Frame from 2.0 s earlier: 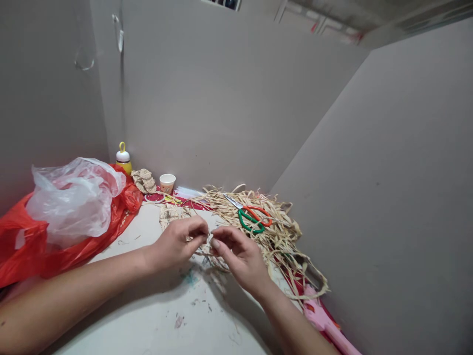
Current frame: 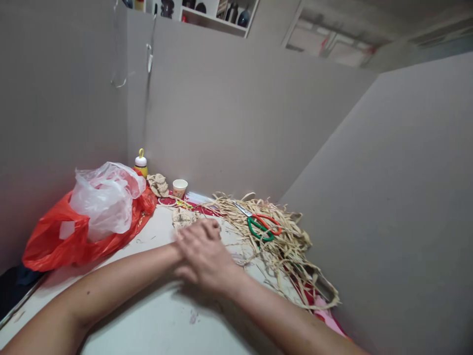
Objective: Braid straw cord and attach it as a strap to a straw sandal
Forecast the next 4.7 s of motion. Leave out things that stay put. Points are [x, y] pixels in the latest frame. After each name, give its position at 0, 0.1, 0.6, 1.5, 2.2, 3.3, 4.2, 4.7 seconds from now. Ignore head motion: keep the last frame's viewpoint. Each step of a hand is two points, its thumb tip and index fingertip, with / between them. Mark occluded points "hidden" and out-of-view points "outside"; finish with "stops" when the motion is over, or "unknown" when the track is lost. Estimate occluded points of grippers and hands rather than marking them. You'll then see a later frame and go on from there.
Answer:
braided straw cord: [238, 259] [217, 250] [232, 267] [236, 254] [231, 249] [233, 252] [230, 243] [235, 251]
left hand: [225, 238]/[226, 239] [223, 232]/[223, 236] [237, 254]/[233, 256] [232, 238]/[230, 243] [229, 231]/[227, 235] [232, 246]/[232, 250] [220, 216]/[219, 214] [237, 237]/[233, 247]
right hand: [179, 272]/[176, 239] [218, 233]/[216, 214] [235, 247]/[233, 238] [247, 242]/[247, 239] [236, 252]/[232, 248] [237, 253]/[234, 242] [251, 246]/[247, 246] [241, 253]/[236, 251]

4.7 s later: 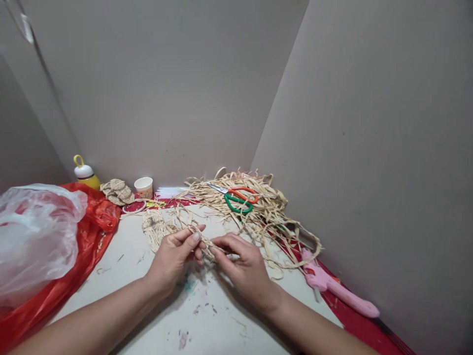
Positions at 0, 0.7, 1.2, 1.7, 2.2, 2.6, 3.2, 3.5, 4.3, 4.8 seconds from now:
braided straw cord: [208, 249] [204, 247] [203, 246] [207, 247] [207, 249] [206, 250] [206, 244] [205, 249] [198, 243] [196, 245]
left hand: [204, 234]/[205, 245] [198, 229]/[200, 240] [195, 228]/[192, 237] [209, 245]/[206, 249] [201, 235]/[203, 234] [202, 236]/[200, 248] [202, 238]/[206, 229] [204, 248]/[211, 241] [184, 217]/[186, 217] [182, 218]/[183, 217]
right hand: [215, 248]/[209, 249] [212, 251]/[204, 251] [211, 251]/[206, 251] [214, 248]/[209, 250] [214, 239]/[213, 251] [215, 236]/[214, 249] [214, 241]/[214, 258] [207, 246]/[213, 267] [231, 203]/[233, 198] [234, 193]/[238, 187]

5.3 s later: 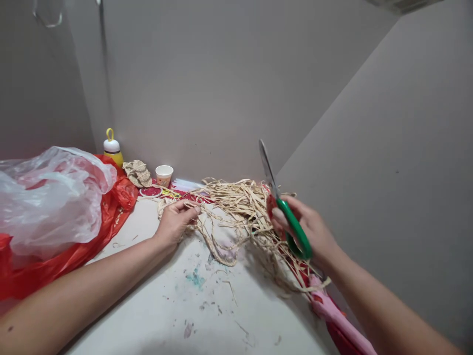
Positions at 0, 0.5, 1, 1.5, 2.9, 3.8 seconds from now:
scissors with green and orange handles: [282, 205] [263, 239] [244, 274] [241, 274] [254, 280] [252, 284]
left hand: [204, 208]/[200, 208] [203, 206]/[199, 206] [206, 209]/[201, 210] [207, 211]/[202, 213] [212, 216]/[210, 215] [215, 216]/[212, 215]

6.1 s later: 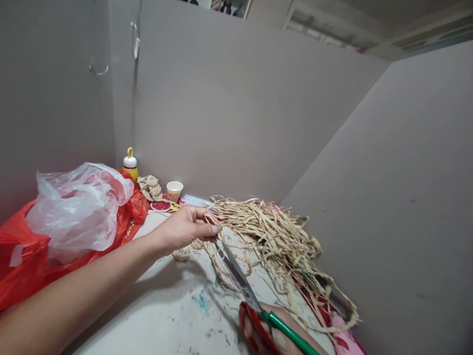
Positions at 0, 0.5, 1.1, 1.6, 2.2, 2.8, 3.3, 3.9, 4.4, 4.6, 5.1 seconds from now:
braided straw cord: [217, 255] [217, 260] [215, 255] [205, 251] [206, 252] [226, 257] [227, 260] [225, 262] [234, 270] [232, 275] [232, 284]
scissors with green and orange handles: hidden hidden [273, 267] [244, 237] [250, 240] stops
left hand: [225, 231]/[222, 231] [228, 238]/[225, 239] [212, 213]/[209, 215] [199, 195]/[200, 197] [203, 203]/[204, 202] [233, 256]/[230, 253] [226, 237]/[219, 245] [229, 247]/[223, 255] [233, 260]/[228, 275] [237, 270]/[233, 282] [243, 280]/[235, 283]

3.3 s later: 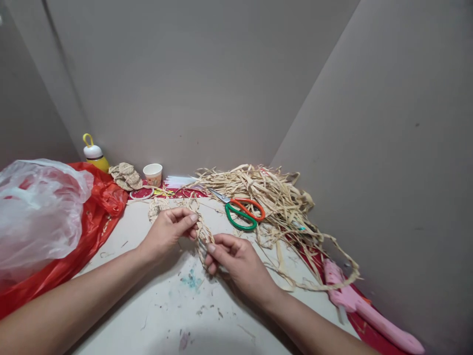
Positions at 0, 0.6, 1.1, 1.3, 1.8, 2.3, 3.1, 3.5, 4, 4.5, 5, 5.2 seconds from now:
braided straw cord: [205, 240] [204, 242] [211, 250] [208, 256] [208, 266] [209, 262] [212, 258] [213, 259] [212, 260] [208, 244] [206, 239] [207, 238]
left hand: [200, 215]/[196, 225] [205, 225]/[202, 235] [209, 239]/[208, 255] [212, 249]/[212, 263] [218, 260]/[213, 263] [216, 249]/[212, 258] [215, 240]/[212, 242] [216, 241]/[210, 241] [215, 235]/[209, 240] [206, 220]/[201, 224] [201, 217]/[196, 220] [200, 215]/[194, 219]
right hand: [205, 243]/[204, 250] [210, 248]/[213, 265] [219, 236]/[216, 238] [215, 244]/[213, 249] [212, 251]/[214, 249] [217, 246]/[214, 245] [220, 237]/[218, 251] [221, 239]/[219, 254] [218, 242]/[206, 248] [217, 242]/[208, 230] [212, 247]/[208, 231] [214, 244]/[212, 229]

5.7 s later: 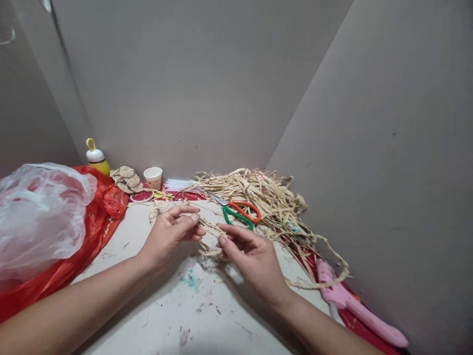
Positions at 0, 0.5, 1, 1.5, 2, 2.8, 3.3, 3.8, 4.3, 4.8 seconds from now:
braided straw cord: [210, 238] [210, 238] [209, 240] [217, 251] [212, 247] [202, 247] [197, 252] [210, 263] [212, 261] [213, 259]
left hand: [202, 216]/[198, 214] [196, 219]/[195, 219] [195, 226]/[197, 222] [207, 246]/[209, 251] [197, 235]/[200, 233] [196, 225]/[197, 238] [195, 225]/[196, 238] [212, 240]/[210, 254] [214, 245]/[212, 249] [209, 238]/[211, 247]
right hand: [219, 239]/[215, 230] [220, 238]/[216, 230] [218, 237]/[216, 230] [224, 227]/[225, 223] [224, 229]/[223, 224] [210, 241]/[211, 236] [210, 241]/[207, 239] [212, 243]/[211, 243] [217, 236]/[218, 240] [217, 235]/[218, 231]

